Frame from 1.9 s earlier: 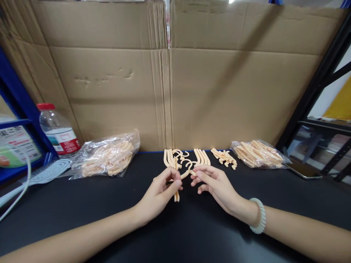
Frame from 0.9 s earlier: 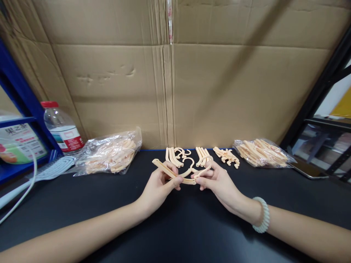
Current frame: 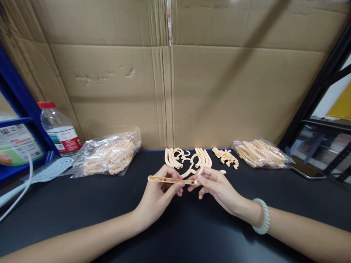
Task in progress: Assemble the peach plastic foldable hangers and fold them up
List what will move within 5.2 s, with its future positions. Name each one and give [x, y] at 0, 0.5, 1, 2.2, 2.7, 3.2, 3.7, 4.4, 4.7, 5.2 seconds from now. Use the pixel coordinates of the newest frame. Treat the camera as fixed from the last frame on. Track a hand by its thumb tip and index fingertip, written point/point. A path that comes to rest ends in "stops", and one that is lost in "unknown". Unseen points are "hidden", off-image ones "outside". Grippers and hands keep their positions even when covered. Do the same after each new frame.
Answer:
peach plastic hanger arm: [172, 180] [173, 184] [174, 185] [173, 184] [172, 183] [172, 180] [172, 179] [168, 174] stops
peach plastic hanger hook: [201, 171] [198, 165] [199, 166] [198, 167] [199, 168] [202, 168] [198, 167] [190, 165] stops
peach plastic hanger arm: [210, 159] [210, 159] [210, 159] [210, 159] [210, 159] [210, 159] [210, 159] [210, 158] [210, 159] [217, 148]
left hand: [183, 181]/[177, 183] [187, 185]/[179, 188] [187, 186]/[180, 188] [188, 186]/[181, 186] [186, 185]/[180, 186] [186, 180]/[177, 180] [195, 189]/[187, 181] [191, 184]/[187, 181] [192, 184]/[187, 182] [192, 186]/[186, 184]
right hand: [196, 176]/[197, 182] [195, 178]/[196, 182] [194, 181]/[196, 185] [193, 181]/[196, 185] [193, 183]/[197, 187] [193, 184]/[197, 186] [193, 187]/[194, 189] [212, 164]/[208, 170] [212, 165]/[209, 168] [221, 147]/[216, 147]

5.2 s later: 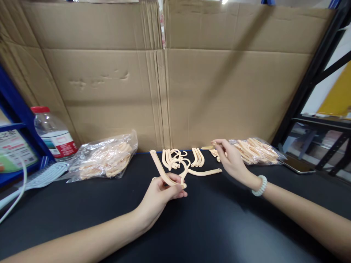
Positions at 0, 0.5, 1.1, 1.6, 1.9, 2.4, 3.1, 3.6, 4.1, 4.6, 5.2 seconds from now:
peach plastic hanger arm: [164, 176] [162, 176] [164, 178] [166, 181] [166, 182] [165, 182] [165, 180] [156, 173] [169, 194] [175, 192] [172, 184]
peach plastic hanger hook: [185, 167] [181, 169] [179, 174] [179, 179] [178, 183] [178, 181] [183, 174] [179, 156] [197, 173] [193, 167] [187, 162]
peach plastic hanger arm: [211, 148] [192, 162] [204, 164] [201, 169] [197, 172] [197, 177] [199, 177] [198, 172] [209, 187] [205, 184] [205, 178]
left hand: [188, 185]/[183, 184] [188, 186]/[182, 185] [188, 186]/[183, 185] [191, 193]/[187, 191] [191, 196]/[186, 194] [190, 197]/[183, 195] [190, 193]/[183, 192] [166, 168]/[159, 170] [165, 178]/[164, 178] [175, 191]/[175, 196] [172, 184]/[177, 184]
right hand: [216, 146]/[211, 147] [204, 165]/[201, 167] [195, 178]/[193, 177] [191, 185]/[191, 185] [189, 189]/[187, 190] [188, 196]/[185, 194] [187, 197]/[187, 192] [208, 171]/[210, 167] [216, 175]/[216, 172] [215, 181]/[219, 176] [212, 178]/[211, 171]

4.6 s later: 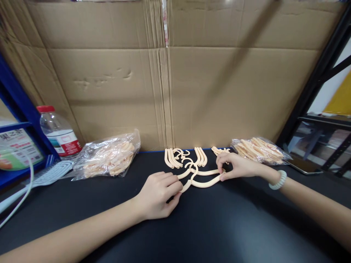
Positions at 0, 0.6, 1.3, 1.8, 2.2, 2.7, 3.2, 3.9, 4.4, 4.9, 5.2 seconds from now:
peach plastic hanger arm: [179, 191] [175, 183] [178, 186] [178, 186] [177, 184] [176, 184] [176, 183] [176, 183] [175, 182] [172, 184] [172, 184]
peach plastic hanger hook: [196, 166] [190, 161] [191, 166] [193, 164] [196, 165] [195, 164] [194, 164] stops
peach plastic hanger arm: [209, 183] [209, 178] [211, 181] [202, 181] [210, 183] [208, 181] [207, 179] [209, 180] stops
left hand: [178, 190]/[178, 195] [175, 183]/[180, 183] [181, 186]/[185, 185] [183, 188]/[186, 185] [179, 186]/[183, 184] [178, 185]/[183, 183] [178, 184]/[184, 183] [177, 184]/[183, 182] [177, 182]/[180, 180] [163, 166]/[167, 166] [159, 166]/[163, 164]
right hand: [219, 180]/[222, 175] [215, 178]/[214, 170] [215, 183]/[209, 174] [201, 187]/[188, 176] [209, 186]/[203, 171] [210, 183]/[198, 173] [208, 181]/[195, 171] [212, 183]/[202, 170] [217, 176]/[214, 172] [214, 165]/[216, 169] [214, 165]/[217, 170]

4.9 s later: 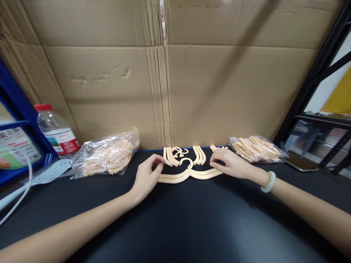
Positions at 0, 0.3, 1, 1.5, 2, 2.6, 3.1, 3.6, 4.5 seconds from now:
peach plastic hanger arm: [165, 156] [165, 156] [164, 156] [161, 157] [151, 147] [176, 175] [172, 177] [169, 184] [171, 200]
peach plastic hanger hook: [185, 151] [185, 151] [185, 151] [182, 153] [194, 141] [206, 175] [203, 167] [206, 179] [199, 174]
left hand: [161, 164]/[165, 164] [157, 165]/[161, 162] [159, 161]/[167, 158] [160, 163]/[166, 164] [151, 150]/[155, 149] [181, 186]/[170, 179] [187, 187]/[182, 184] [189, 191]/[185, 188] [189, 200]/[191, 204]
right hand: [211, 163]/[214, 167] [211, 163]/[214, 168] [191, 154]/[188, 154] [178, 153]/[180, 152] [198, 142]/[196, 148] [199, 183]/[196, 166] [200, 174]/[198, 183] [196, 191]/[198, 188] [193, 192]/[194, 195]

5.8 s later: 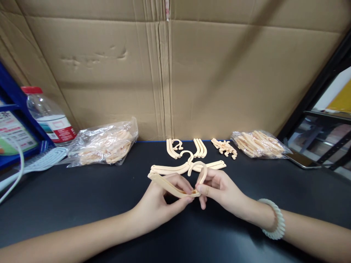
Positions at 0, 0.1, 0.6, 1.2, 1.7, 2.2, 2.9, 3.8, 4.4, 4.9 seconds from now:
peach plastic hanger arm: [171, 188] [172, 184] [174, 174] [171, 176] [166, 171] [165, 171] [163, 171] [162, 174] [161, 179] [164, 181]
peach plastic hanger hook: [204, 169] [206, 170] [204, 165] [198, 168] [193, 162] [198, 160] [197, 158] [192, 160] [184, 174] [181, 183]
peach plastic hanger arm: [205, 148] [205, 148] [205, 148] [205, 148] [205, 148] [213, 152] [210, 148] [202, 159] [208, 163] [208, 170]
left hand: [193, 196]/[191, 197] [193, 193]/[189, 190] [190, 186]/[180, 177] [192, 188]/[177, 181] [188, 179]/[176, 176] [187, 179]/[176, 175] [188, 178]/[175, 175] [188, 183]/[182, 176] [192, 187]/[191, 189] [192, 193]/[192, 193]
right hand: [194, 187]/[200, 189] [195, 187]/[199, 190] [194, 182]/[191, 185] [196, 175]/[198, 175] [214, 152]/[203, 154] [213, 148]/[209, 153] [212, 149]/[209, 151] [199, 175]/[201, 174] [197, 179]/[198, 174] [197, 184]/[194, 183]

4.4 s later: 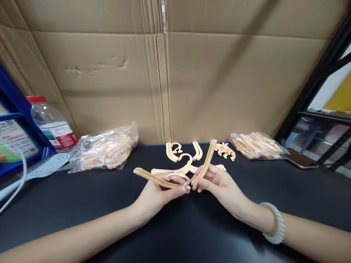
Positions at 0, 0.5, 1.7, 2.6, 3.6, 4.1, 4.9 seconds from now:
peach plastic hanger arm: [161, 182] [164, 184] [163, 183] [174, 173] [170, 181] stops
peach plastic hanger hook: [183, 177] [180, 185] [185, 179] [204, 154] [198, 161] [197, 159] [196, 158]
peach plastic hanger arm: [206, 165] [206, 172] [209, 180] [218, 172] [211, 177] stops
left hand: [191, 189]/[190, 191] [191, 194]/[191, 195] [191, 193]/[188, 192] [172, 165]/[166, 165] [166, 175]/[166, 178] [165, 181]/[169, 181] [167, 180]/[171, 181]
right hand: [195, 181]/[196, 177] [195, 186]/[192, 185] [192, 196]/[191, 191] [222, 175]/[221, 169] [214, 180]/[217, 175] [213, 177]/[212, 175] [214, 174]/[212, 172]

